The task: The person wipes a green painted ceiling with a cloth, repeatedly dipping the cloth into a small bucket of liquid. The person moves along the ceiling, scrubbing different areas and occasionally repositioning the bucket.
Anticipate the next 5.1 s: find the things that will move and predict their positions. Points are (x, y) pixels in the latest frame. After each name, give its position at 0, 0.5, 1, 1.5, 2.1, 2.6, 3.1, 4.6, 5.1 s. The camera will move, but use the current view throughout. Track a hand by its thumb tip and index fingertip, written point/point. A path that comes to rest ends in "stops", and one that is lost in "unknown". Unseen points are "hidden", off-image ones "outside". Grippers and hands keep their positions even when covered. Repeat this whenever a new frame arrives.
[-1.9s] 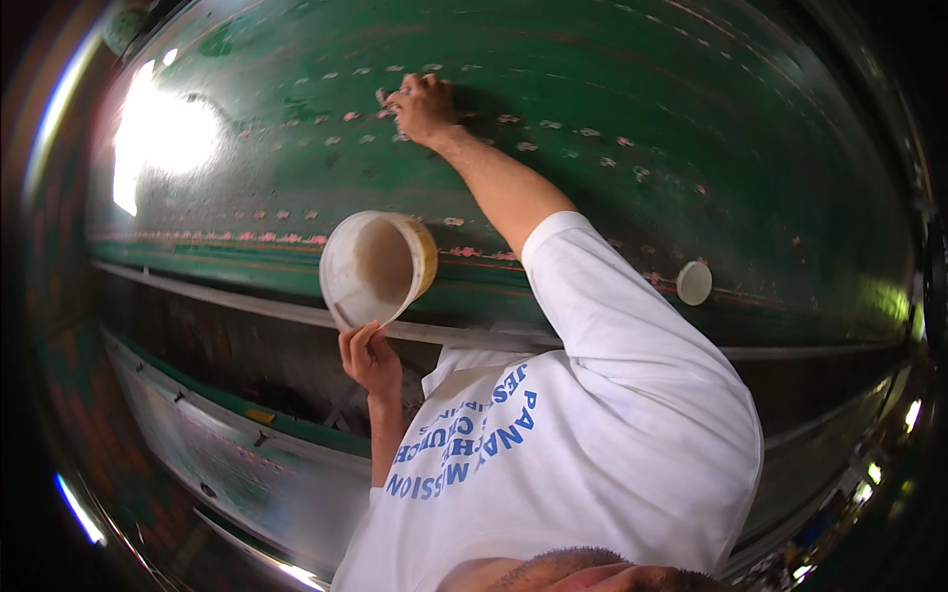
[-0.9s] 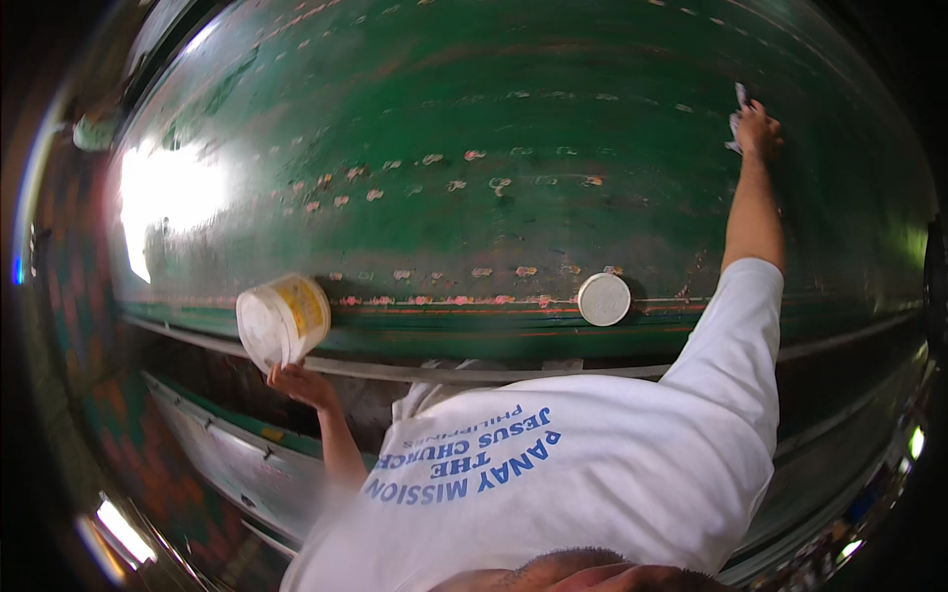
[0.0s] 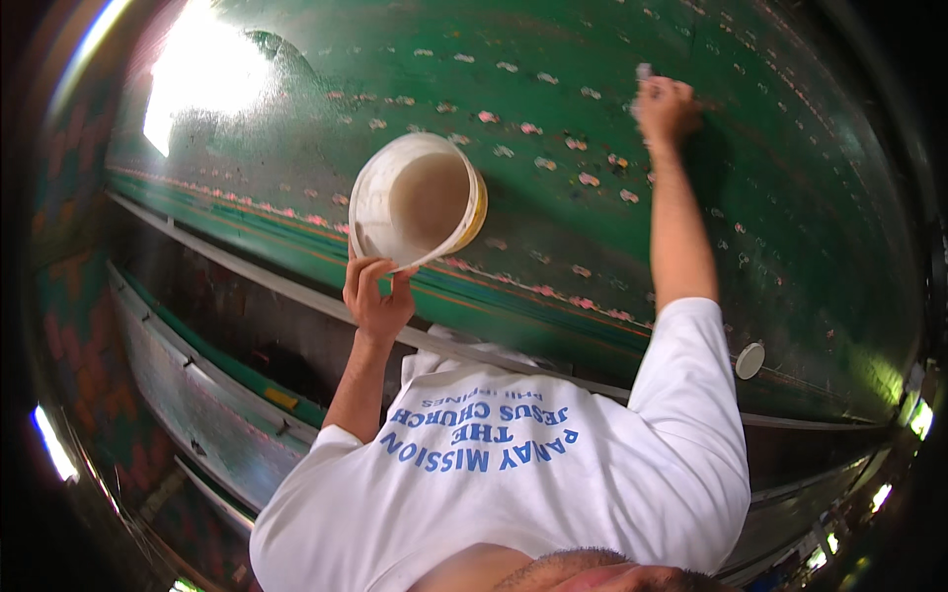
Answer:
white plastic bucket with yellow label: (418, 201) (320, 178) (323, 172) (323, 170) (380, 209) (429, 225) (427, 204) (269, 278) (312, 269)
crumpled grey cloth: (644, 90) (388, 48) (684, 101) (419, 24) (599, 43) (776, 235) (582, 212) (377, 167) (556, 205)
left hand: (405, 261)/(391, 265) (312, 225)/(298, 230) (315, 223)/(303, 227) (312, 222)/(300, 226) (365, 262)/(355, 266) (409, 276)/(396, 284) (407, 256)/(384, 256) (277, 325)/(264, 333) (315, 316)/(301, 322)
right hand: (651, 84)/(655, 83) (396, 45)/(396, 45) (690, 90)/(694, 90) (414, 34)/(422, 31) (597, 43)/(602, 43) (781, 220)/(784, 220) (572, 224)/(578, 221) (362, 190)/(365, 181) (552, 196)/(563, 201)

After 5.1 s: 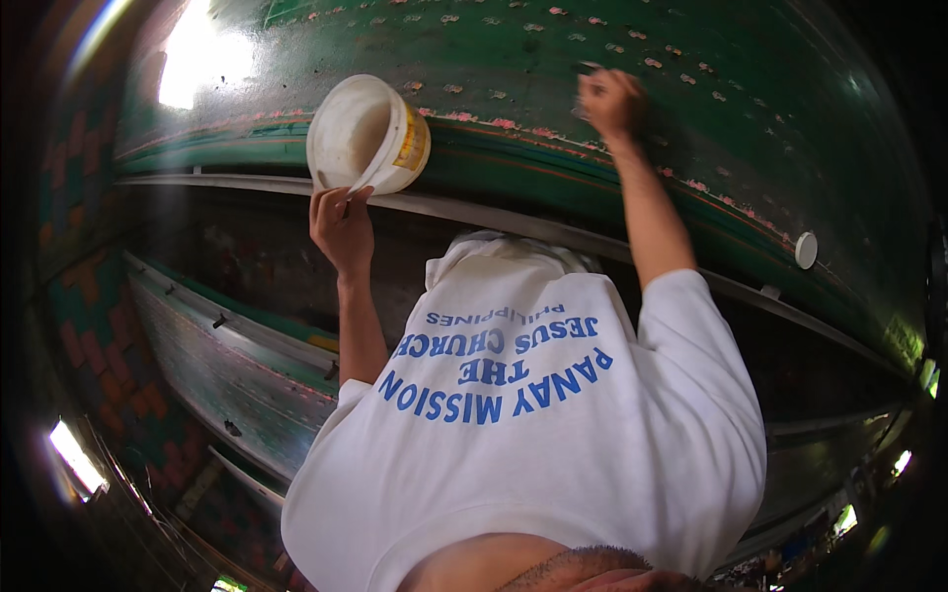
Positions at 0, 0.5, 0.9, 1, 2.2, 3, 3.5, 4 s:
white plastic bucket with yellow label: (367, 136) (463, 110) (487, 103) (497, 98) (488, 103) (298, 111) (274, 121) (282, 116)
crumpled grey cloth: (590, 87) (714, 176) (560, 130) (543, 123) (658, 101) (588, 94) (344, 75) (664, 79)
left hand: (366, 188)/(351, 191) (445, 165)/(442, 159) (504, 155)/(510, 141) (504, 155)/(511, 141) (480, 153)/(472, 146) (304, 155)/(290, 160) (279, 161)/(266, 162) (285, 154)/(267, 154)
right hand: (585, 79)/(595, 84) (710, 152)/(720, 148) (529, 116)/(518, 99) (504, 122)/(495, 107) (654, 94)/(659, 78) (571, 114)/(575, 97) (336, 97)/(334, 89) (670, 55)/(678, 56)

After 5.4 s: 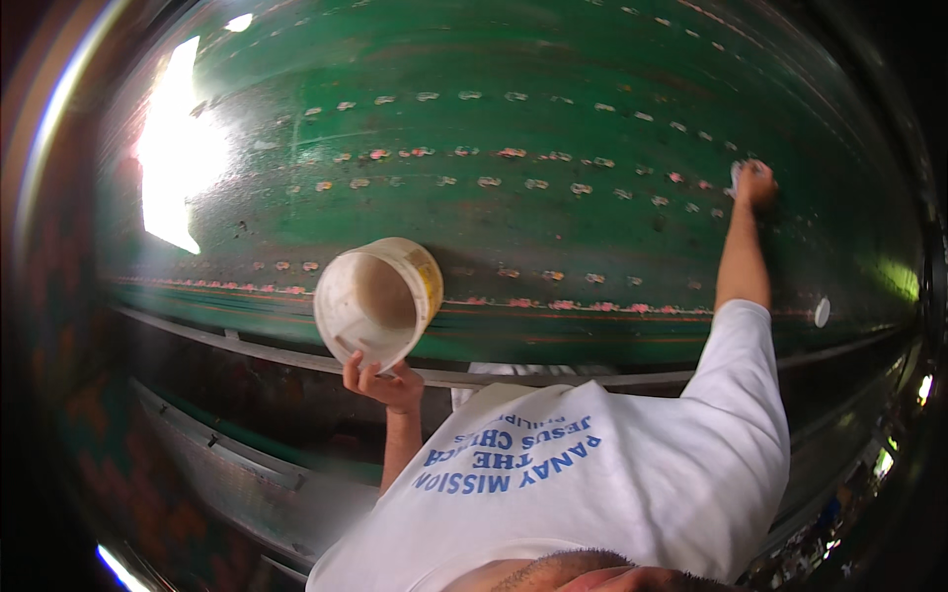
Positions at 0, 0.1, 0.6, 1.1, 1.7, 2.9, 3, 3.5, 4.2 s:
white plastic bucket with yellow label: (378, 302) (381, 305) (395, 310) (377, 293) (585, 291) (815, 316) (832, 300) (845, 288) (835, 284)
crumpled grey cloth: (739, 178) (736, 172) (381, 75) (519, 162) (702, 305) (814, 325) (823, 312) (851, 294) (852, 204)
round white lid: (822, 312) (822, 312) (822, 312) (822, 312) (822, 312) (828, 303) (834, 288) (844, 261) (824, 261)
left hand: (396, 358)/(373, 362) (400, 361)/(377, 364) (410, 362)/(392, 373) (393, 344)/(377, 355) (549, 335)/(542, 339) (795, 350)/(804, 345) (818, 335)/(824, 329) (836, 319)/(844, 315) (834, 320)/(838, 322)
right hand: (746, 155)/(750, 155) (743, 152)/(749, 154) (377, 72)/(378, 70) (509, 166)/(510, 159) (701, 296)/(708, 293) (817, 311)/(820, 309) (826, 299)/(829, 296) (853, 283)/(855, 281) (854, 195)/(855, 194)

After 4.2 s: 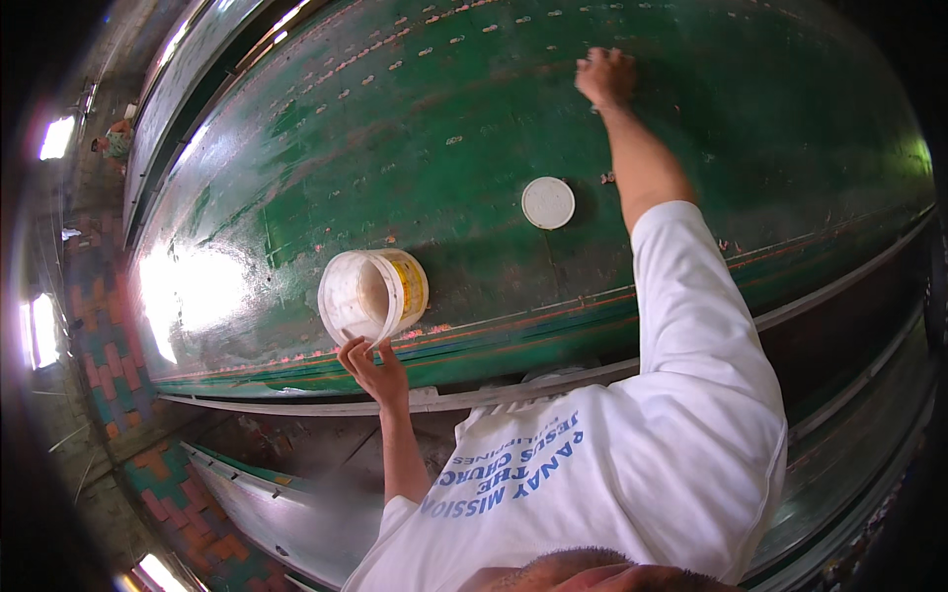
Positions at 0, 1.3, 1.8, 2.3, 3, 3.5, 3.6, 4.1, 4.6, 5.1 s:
white plastic bucket with yellow label: (372, 296) (412, 328) (466, 579) outside (702, 524) (704, 545) (704, 538) (713, 521) (700, 553) (679, 569)
crumpled grey cloth: (591, 77) (607, 524) (468, 573) (427, 580) (548, 575) (648, 540) (628, 543) (441, 582) (496, 588) (617, 551)
left hand: (384, 339)/(369, 345) (376, 347)/(364, 341) (394, 561)/(384, 562) outside (695, 516)/(709, 521) (700, 541)/(714, 542) (700, 533)/(715, 531) (704, 519)/(729, 506) (673, 552)/(700, 543) (657, 565)/(685, 553)
right hand: (581, 62)/(591, 56) (624, 530)/(635, 517) (470, 572)/(479, 577) (431, 587)/(430, 588) (560, 565)/(559, 570) (640, 532)/(644, 539) (622, 536)/(627, 542) (452, 590)/(447, 590) (512, 584)/(502, 590) (622, 540)/(628, 545)

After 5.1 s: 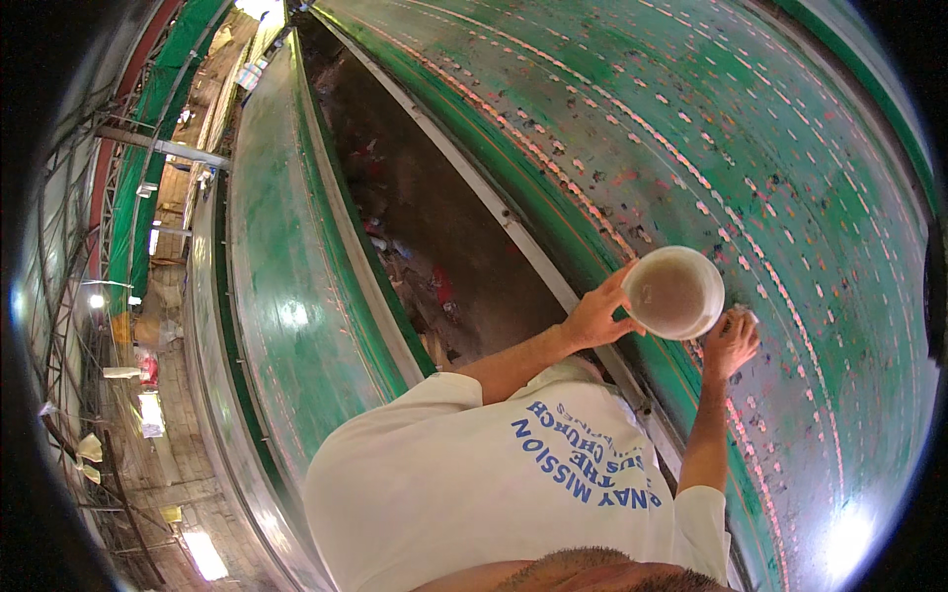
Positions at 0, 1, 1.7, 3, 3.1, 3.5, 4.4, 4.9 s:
white plastic bucket with yellow label: (673, 293) (698, 318) (722, 374) (711, 332) (710, 328) (700, 328) (726, 319) (685, 290)
crumpled grey cloth: (739, 321) (740, 403) (689, 334) (854, 451) (868, 408) (871, 396) (806, 491) (785, 489)
left hand: (642, 329)/(630, 304) (671, 351)/(661, 333) (684, 396)/(683, 384) (677, 369)/(680, 351) (674, 366)/(678, 347) (666, 364)/(671, 347) (689, 350)/(684, 336) (647, 314)/(637, 301)
right hand: (722, 319)/(734, 310) (745, 387)/(750, 378) (673, 351)/(671, 326) (861, 446)/(863, 448) (869, 402)/(871, 403) (874, 385)/(877, 379) (801, 488)/(809, 488) (789, 481)/(796, 486)

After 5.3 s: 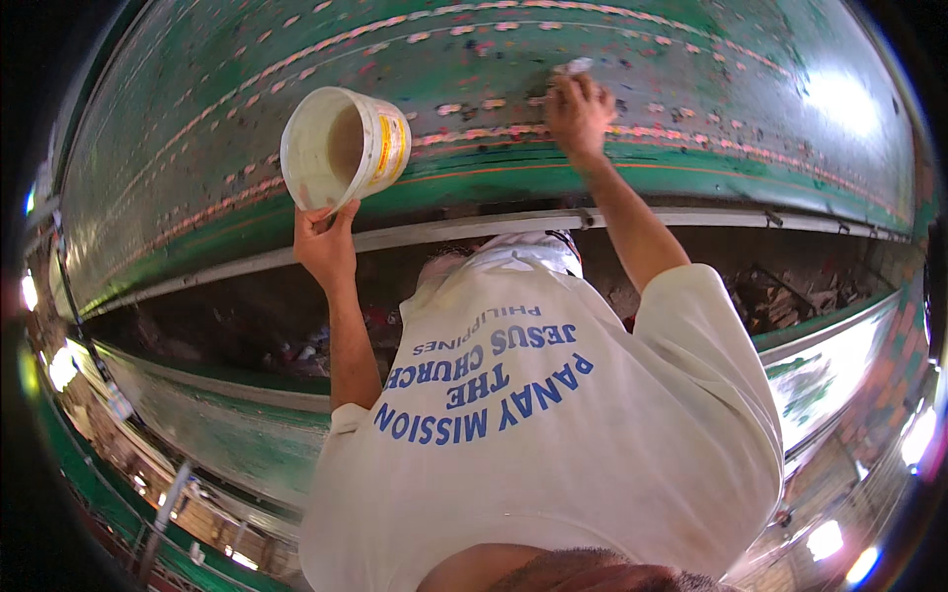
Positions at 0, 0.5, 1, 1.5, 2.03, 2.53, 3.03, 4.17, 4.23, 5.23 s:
white plastic bucket with yellow label: (345, 148) (278, 200) (294, 183) (308, 149) (305, 141) (303, 140) (313, 147) (274, 150) (264, 157) (215, 188)
crumpled grey cloth: (570, 80) (373, 119) (609, 80) (448, 51) (663, 15) outside outside (534, 119) (514, 118) (421, 101)
left hand: (347, 201)/(331, 207) (296, 238)/(285, 249) (318, 228)/(295, 234) (319, 192)/(297, 202) (312, 185)/(293, 198) (310, 182)/(288, 195) (320, 195)/(301, 206) (284, 201)/(263, 205) (267, 209)/(245, 214) (228, 222)/(214, 228)
right hand: (551, 94)/(556, 78) (391, 136)/(375, 119) (607, 64)/(619, 62) (451, 71)/(442, 60) (655, 10)/(658, 3) outside outside (524, 110)/(535, 99) (503, 118)/(514, 104) (415, 92)/(423, 78)

